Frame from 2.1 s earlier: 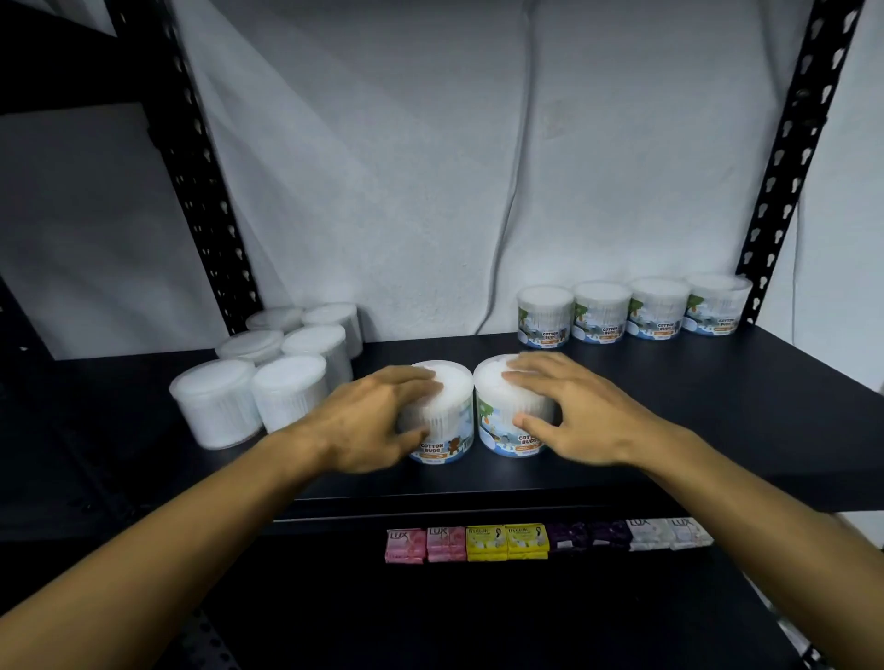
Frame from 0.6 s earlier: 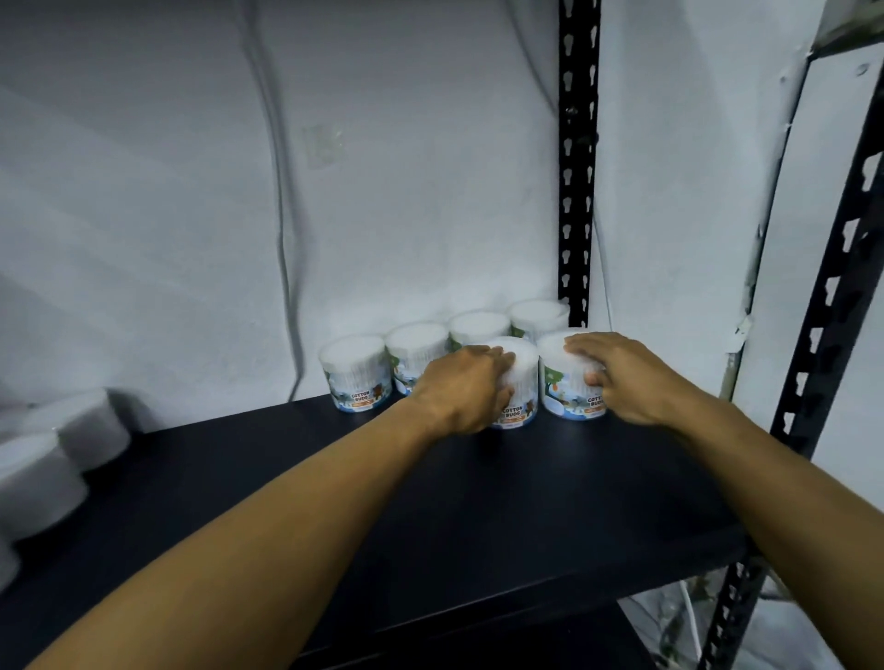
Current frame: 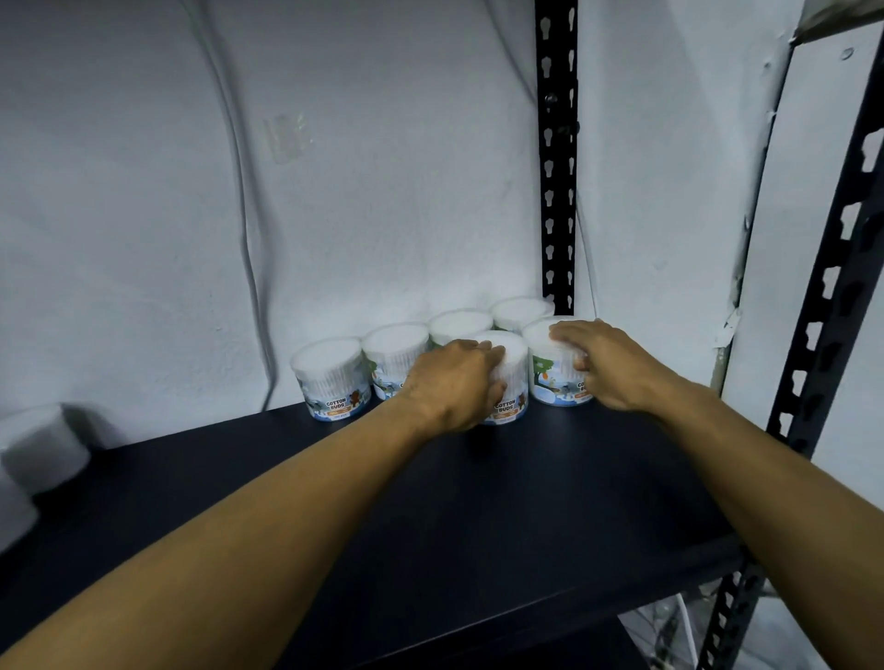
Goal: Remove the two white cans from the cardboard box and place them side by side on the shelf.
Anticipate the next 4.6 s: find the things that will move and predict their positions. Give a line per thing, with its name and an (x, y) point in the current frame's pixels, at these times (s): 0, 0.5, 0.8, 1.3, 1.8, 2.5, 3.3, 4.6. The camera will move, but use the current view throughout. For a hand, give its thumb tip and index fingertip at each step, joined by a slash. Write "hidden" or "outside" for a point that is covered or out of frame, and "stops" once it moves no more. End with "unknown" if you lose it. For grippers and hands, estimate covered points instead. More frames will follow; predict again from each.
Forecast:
white cotton bud can: outside outside outside outside outside outside outside (34, 637)
white cotton bud can: outside outside outside outside outside outside (141, 586) (218, 573)
left hand: (504, 378)/(495, 356) (505, 378)/(495, 355) (506, 380)/(493, 347) (252, 432)/(253, 377) outside outside outside outside/(106, 481)
right hand: (587, 366)/(556, 337) (584, 372)/(550, 329) (581, 379)/(553, 322) (394, 417)/(367, 356) outside outside (45, 648)/(45, 546) (151, 619)/(119, 495)

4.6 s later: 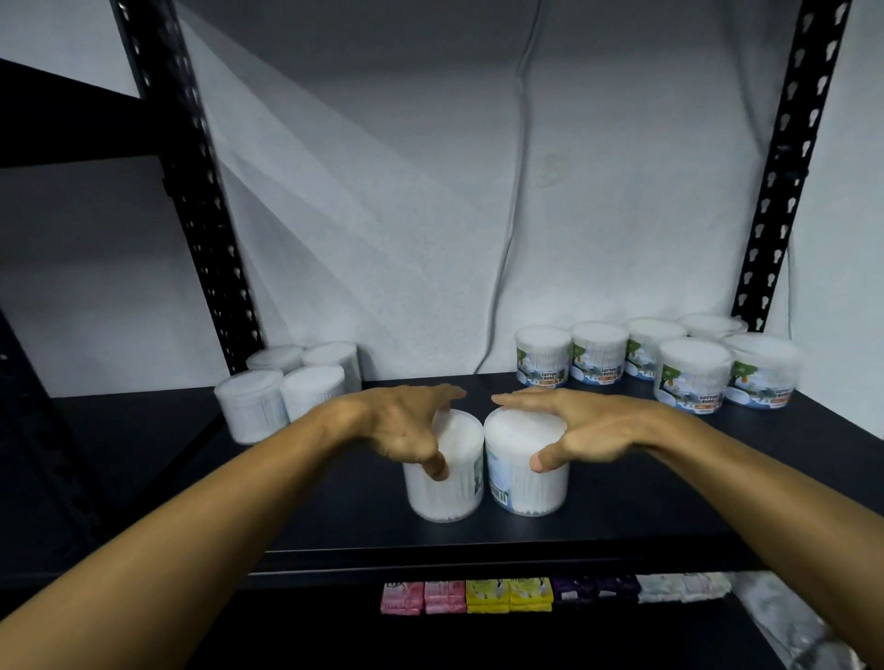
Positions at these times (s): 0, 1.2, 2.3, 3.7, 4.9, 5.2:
white cotton bud can: (445, 466) (451, 463) (452, 460) (453, 457) (528, 427) (563, 401)
white cotton bud can: (526, 461) (530, 457) (530, 452) (531, 451) (591, 423) (616, 400)
left hand: (453, 475)/(464, 388) (500, 427)/(421, 425) (492, 440)/(424, 441) (479, 447)/(440, 402) (528, 433)/(531, 390) (566, 405)/(564, 368)
right hand: (528, 466)/(489, 395) (510, 436)/(520, 380) (505, 440)/(522, 399) (533, 455)/(530, 411) (602, 426)/(585, 390) (631, 398)/(614, 367)

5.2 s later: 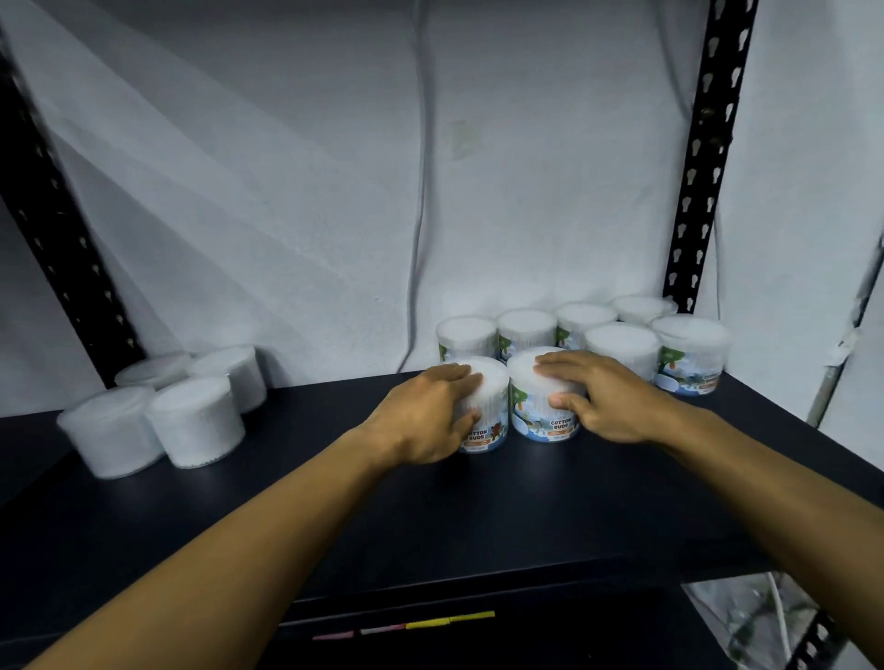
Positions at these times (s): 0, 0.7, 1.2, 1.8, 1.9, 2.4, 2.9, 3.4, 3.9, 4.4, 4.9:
white cotton bud can: (475, 405) (490, 381) (489, 381) (475, 380) stops
white cotton bud can: (544, 394) (551, 377) (550, 374) (563, 368) stops
white cotton bud can: (112, 432) (112, 432) (112, 432) (112, 432) (112, 432) (112, 432) (115, 429) (168, 453) (273, 490) (286, 505) (298, 500)
white cotton bud can: (196, 421) (196, 421) (196, 421) (196, 421) (196, 421) (196, 421) (195, 425) (266, 443) (387, 471) (401, 483) (412, 480)
left hand: (477, 410)/(478, 366) (494, 383)/(493, 350) (495, 386)/(492, 346) (421, 382)/(417, 340) (358, 387)/(355, 344) (124, 436)/(104, 388) (131, 434)/(121, 405) (184, 456)/(182, 416) (301, 497)/(295, 445) (323, 485)/(279, 396) (308, 497)/(322, 418)
right hand: (550, 396)/(533, 362) (560, 374)/(543, 342) (560, 373)/(541, 340) (505, 383)/(488, 343) (443, 382)/(427, 344) (163, 433)/(171, 375) (158, 436)/(162, 388) (231, 461)/(230, 404) (356, 500)/(348, 432) (349, 495)/(387, 391) (378, 485)/(385, 450)

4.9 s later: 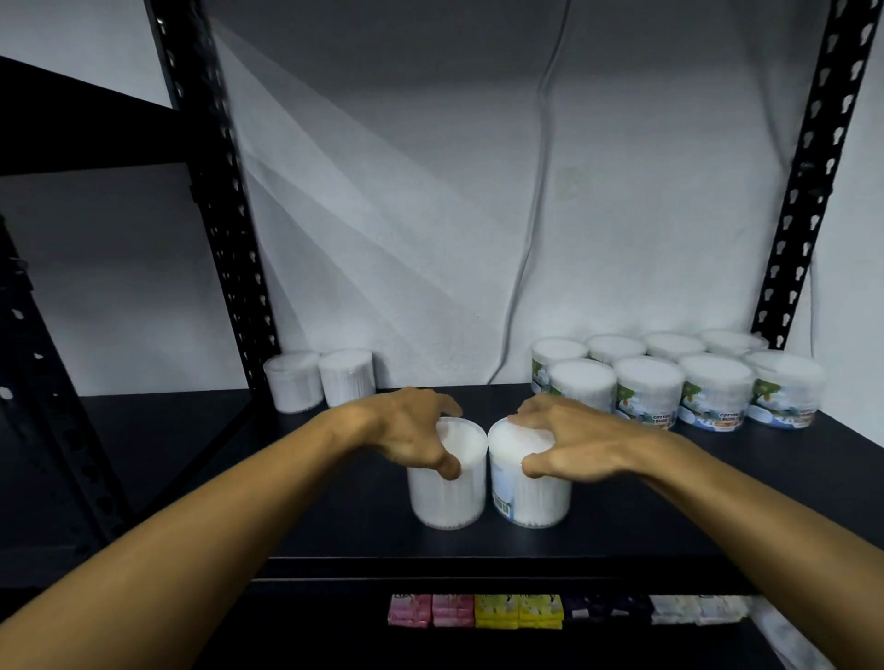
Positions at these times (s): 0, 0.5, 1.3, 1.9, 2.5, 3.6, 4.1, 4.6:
left hand: (461, 471)/(458, 411) (497, 445)/(420, 446) (490, 438)/(429, 418) (470, 460)/(462, 411) (471, 456)/(449, 417) (471, 458)/(438, 415) (468, 458)/(439, 416) (464, 461)/(441, 418)
right hand: (520, 467)/(515, 442) (500, 453)/(516, 417) (510, 443)/(523, 396) (529, 457)/(516, 414) (519, 462)/(525, 419) (528, 460)/(528, 422) stops

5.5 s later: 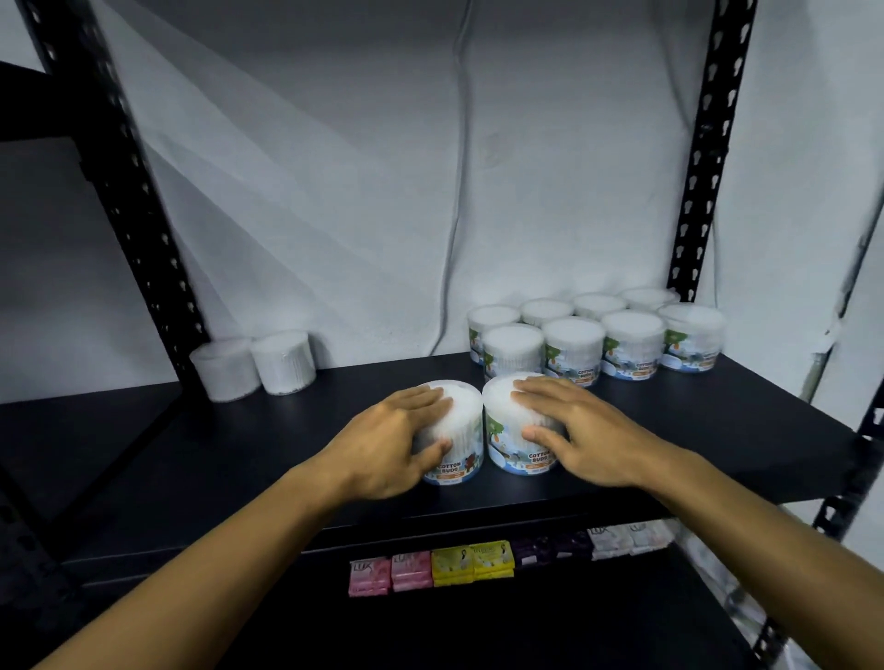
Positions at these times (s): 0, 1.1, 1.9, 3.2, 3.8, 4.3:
white cotton bud can: (449, 432) (688, 381) (692, 374) (672, 374) stops
white cotton bud can: (522, 423) (791, 369) (775, 358) hidden hidden hidden
white cotton bud can: (225, 369) (225, 369) (225, 369) (225, 369) (243, 371) (248, 378)
left hand: (451, 439)/(452, 389) (702, 382)/(677, 360) (710, 373)/(681, 355) (310, 393)/(298, 361) (229, 372)/(216, 348) (226, 372)/(221, 362)
right hand: (523, 427)/(510, 385) (789, 383)/(743, 340) (778, 375)/(740, 345) (400, 367)/(382, 331) (263, 364)/(267, 331) (273, 372)/(270, 348)

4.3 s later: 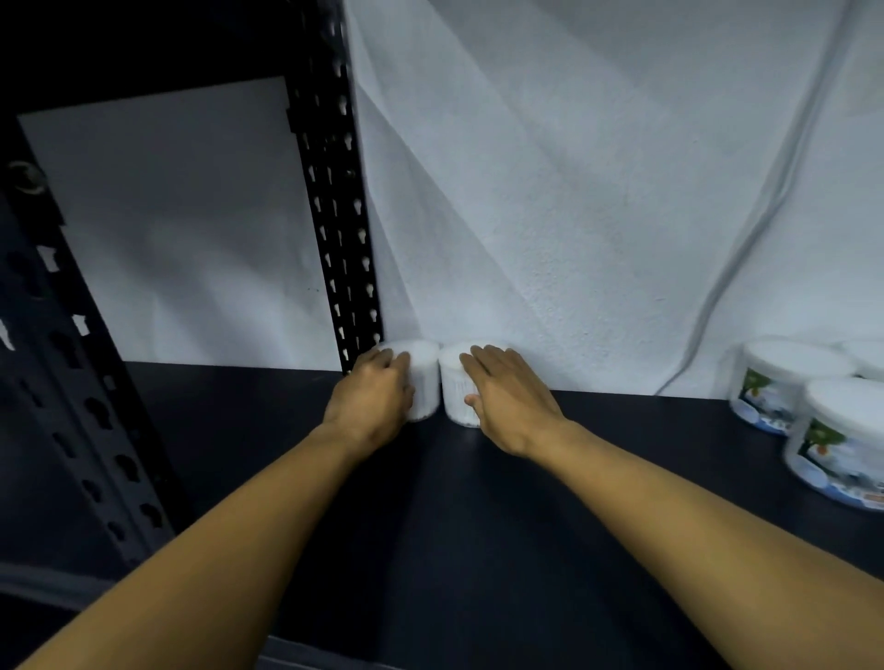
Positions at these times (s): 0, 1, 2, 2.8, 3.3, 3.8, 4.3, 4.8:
white cotton bud can: (412, 380) (619, 535) (630, 547) (630, 547) (633, 543) (635, 539) (642, 543) (638, 537)
white cotton bud can: (467, 384) (791, 575) (845, 601) (835, 591) (841, 591) (843, 590) (857, 594) (835, 580)
left hand: (408, 380)/(402, 365) (719, 626)/(684, 515) (789, 617)/(699, 479) (811, 621)/(711, 483) (813, 595)/(695, 485) (834, 604)/(667, 476) (865, 623)/(690, 451) (788, 613)/(711, 489)
right hand: (467, 391)/(464, 357) outside/(830, 567) outside/(817, 502) outside/(815, 495) outside/(846, 515) outside/(873, 505) outside outside/(870, 515)

